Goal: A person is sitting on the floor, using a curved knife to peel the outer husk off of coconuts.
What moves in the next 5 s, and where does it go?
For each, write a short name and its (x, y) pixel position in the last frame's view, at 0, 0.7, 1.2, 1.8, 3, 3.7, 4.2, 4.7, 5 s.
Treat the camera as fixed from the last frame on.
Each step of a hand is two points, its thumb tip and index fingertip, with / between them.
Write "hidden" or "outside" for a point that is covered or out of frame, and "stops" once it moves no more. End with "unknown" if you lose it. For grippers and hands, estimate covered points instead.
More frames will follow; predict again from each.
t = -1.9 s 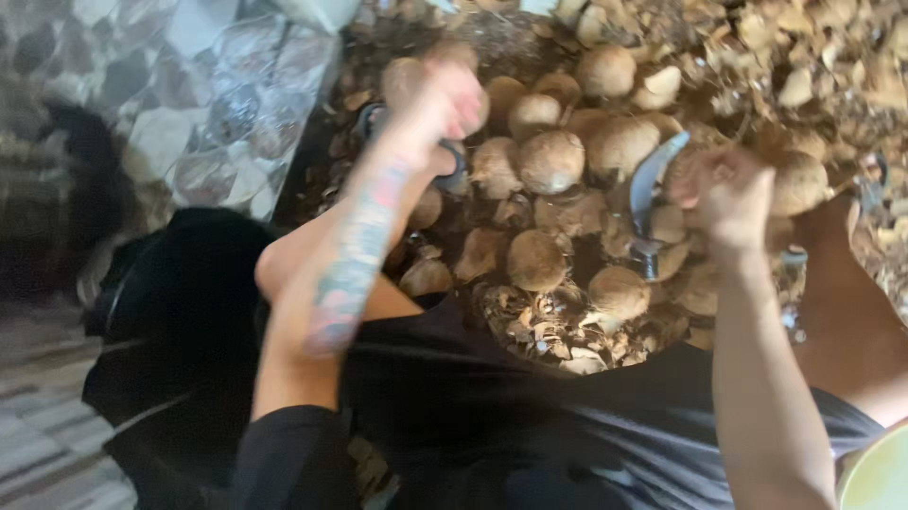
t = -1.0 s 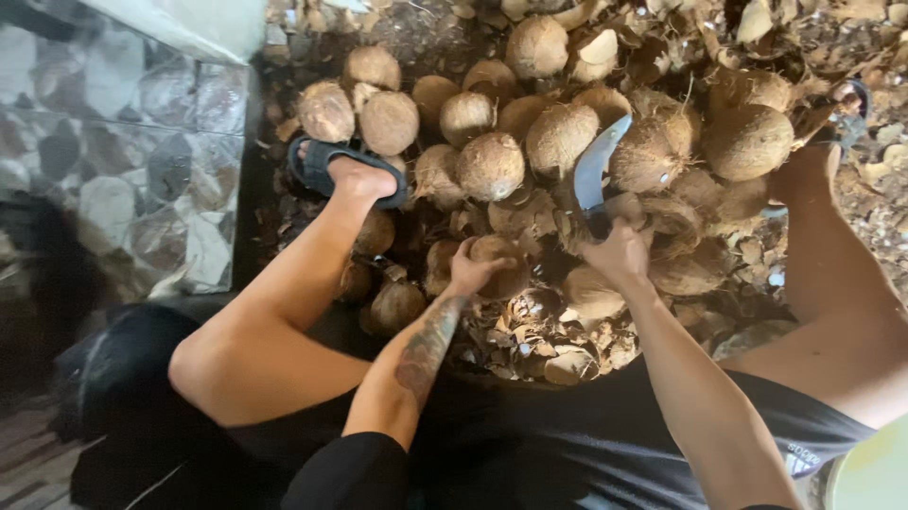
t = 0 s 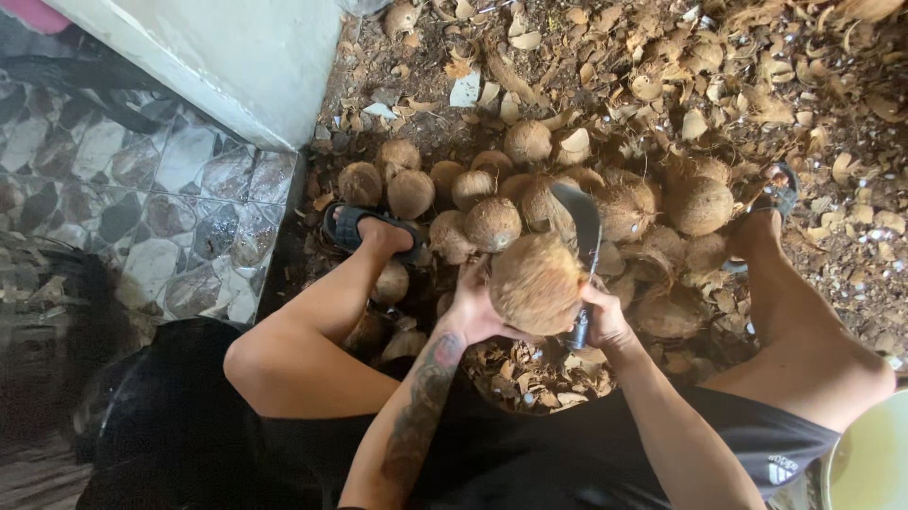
curved knife: (587, 258) (639, 334) (533, 336) (505, 317) (541, 338) (515, 336) (640, 435) (629, 302) (539, 333)
brown coconut: (538, 283) (474, 289) (475, 286) (480, 277) (476, 290) (483, 281) (481, 288) (485, 281) (485, 291)
left hand: (487, 257)/(527, 279) (447, 275)/(476, 271) (452, 271)/(477, 266) (451, 265)/(485, 261) (437, 272)/(482, 267) (454, 292)/(458, 253) (448, 272)/(480, 267) (443, 267)/(476, 265) (451, 278)/(480, 274)
right hand: (573, 284)/(557, 276) (548, 402)/(544, 414) (528, 423)/(523, 408) (500, 379)/(508, 393) (539, 389)/(540, 394) (533, 410)/(528, 375) (548, 392)/(550, 388) (576, 392)/(572, 403) (554, 369)/(545, 366)

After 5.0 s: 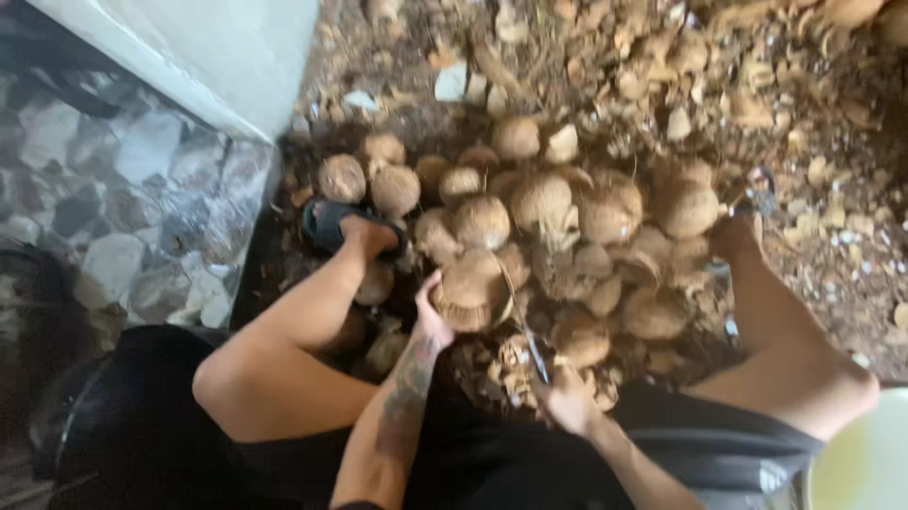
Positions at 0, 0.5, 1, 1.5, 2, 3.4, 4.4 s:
curved knife: (526, 333) (506, 348) (538, 356) (503, 327) (514, 326) (529, 338) (534, 347)
left hand: (436, 277)/(465, 272) (426, 265)/(471, 257) (437, 278)/(462, 265) (460, 274)/(474, 257) (447, 259)/(457, 270) (443, 274)/(472, 273) (431, 274)/(469, 267)
right hand: (542, 370)/(532, 366) (523, 422)/(527, 409) (540, 413)/(549, 410) (509, 394)/(513, 391) (528, 389)/(535, 392) (535, 389)/(539, 400) (540, 410)/(550, 417)

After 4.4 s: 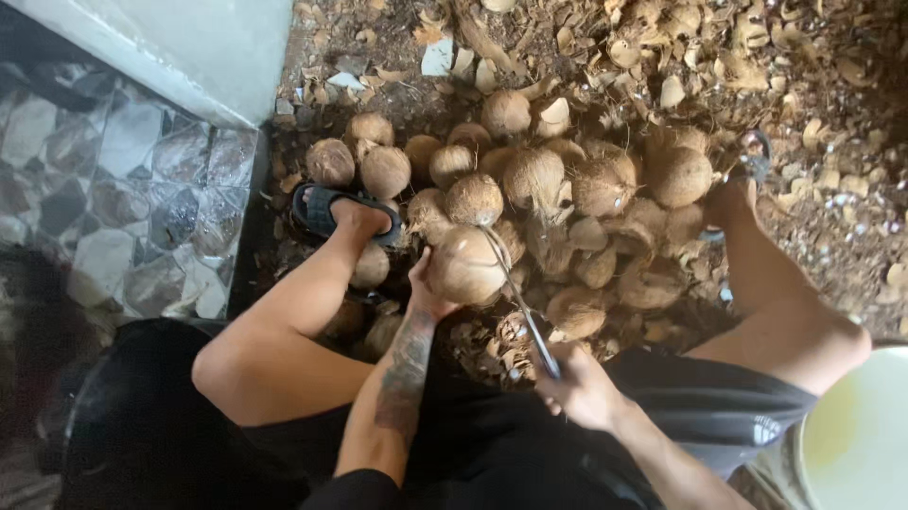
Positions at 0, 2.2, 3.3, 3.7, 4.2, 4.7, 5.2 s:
curved knife: (531, 326) (673, 381) (558, 308) (729, 427) outside outside outside
brown coconut: (468, 265) (450, 283) (471, 261) (561, 233) outside outside outside
left hand: (427, 255)/(465, 249) (410, 260)/(454, 246) (424, 251)/(463, 241) (521, 202)/(554, 214) outside outside outside
right hand: (537, 387)/(547, 394) (557, 434)/(567, 440) (553, 363)/(559, 348) (666, 507)/(683, 505) outside outside outside

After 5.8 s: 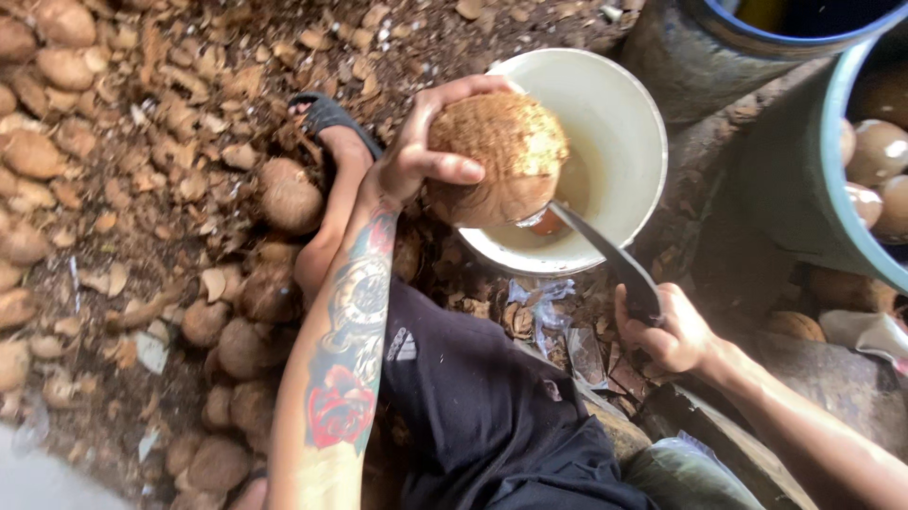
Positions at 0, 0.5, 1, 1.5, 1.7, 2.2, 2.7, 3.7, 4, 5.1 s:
curved knife: (623, 266) (616, 265) (615, 264) (611, 262) (612, 260) (613, 263) (618, 266) (604, 272) (600, 272) (597, 268)
brown coconut: (495, 159) (491, 159) (488, 162) (491, 165) (491, 162) (496, 168) (506, 177) (507, 187) (507, 188) (497, 186)
left hand: (471, 177)/(512, 98) (466, 182)/(503, 91) (477, 201)/(510, 101) (478, 210)/(507, 111) (480, 210)/(510, 111) (490, 212)/(515, 114) (504, 215)/(528, 111) (514, 239)/(533, 122) (517, 241)/(533, 125) (513, 233)/(524, 125)
right hand: (627, 337)/(626, 344) (625, 335)/(623, 341) (621, 329)/(632, 340) (619, 330)/(629, 345) (615, 327)/(623, 342) (617, 328)/(626, 341) (616, 329)/(625, 341) (596, 330)/(602, 335) (593, 331)/(600, 337) (600, 323)/(608, 329)

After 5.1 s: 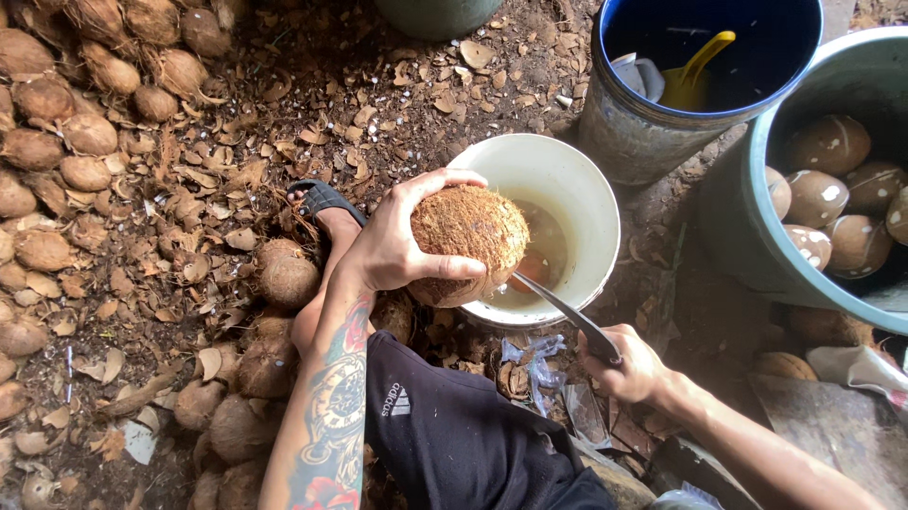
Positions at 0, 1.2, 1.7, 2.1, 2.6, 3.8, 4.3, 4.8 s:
curved knife: (576, 317) (586, 307) (590, 302) (589, 301) (594, 298) (515, 284) outside outside
brown coconut: (465, 244) (467, 242) (468, 238) (464, 238) (469, 236) (16, 400) outside outside
left hand: (480, 282)/(485, 193) (492, 287)/(490, 184) (496, 283)/(490, 174) (488, 288)/(485, 173) (501, 284)/(493, 170) (0, 458)/(72, 353) outside outside
right hand: (585, 371)/(594, 376) (598, 358)/(607, 361) (599, 352)/(607, 358) (597, 351)/(607, 355) (598, 356)/(607, 361) (525, 396)/(527, 384) outside outside

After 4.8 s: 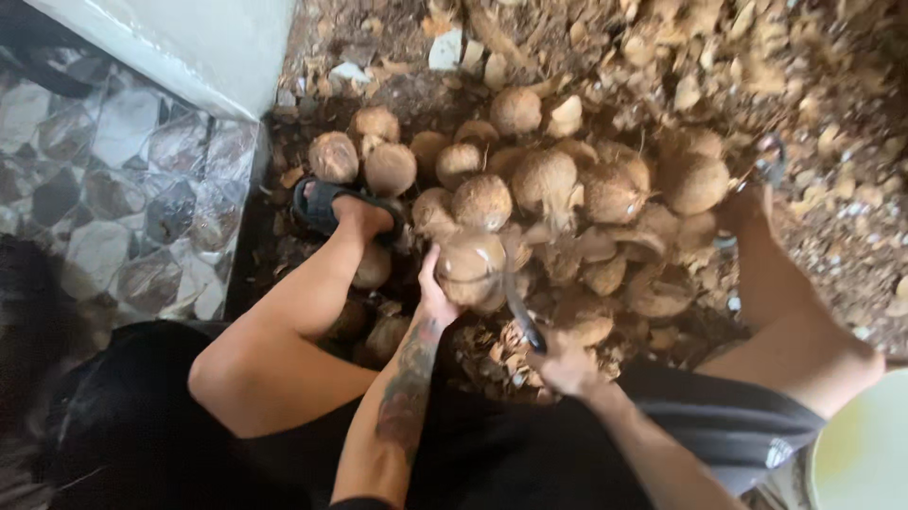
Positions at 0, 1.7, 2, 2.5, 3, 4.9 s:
curved knife: (519, 309) (702, 443) (553, 296) (555, 342) (536, 333) (545, 330)
brown coconut: (471, 269) (485, 278) (476, 271) (486, 287) (484, 272) (488, 277)
left hand: (446, 249)/(468, 250) (458, 259)/(480, 259) (438, 260)/(466, 252) (447, 261)/(472, 255) (466, 266)/(472, 252) (481, 274)/(467, 254)
right hand: (533, 361)/(536, 362) (574, 387)/(567, 371) (552, 357)/(560, 368) (552, 375)/(556, 389) (535, 370)/(535, 378) (547, 376)/(551, 387)

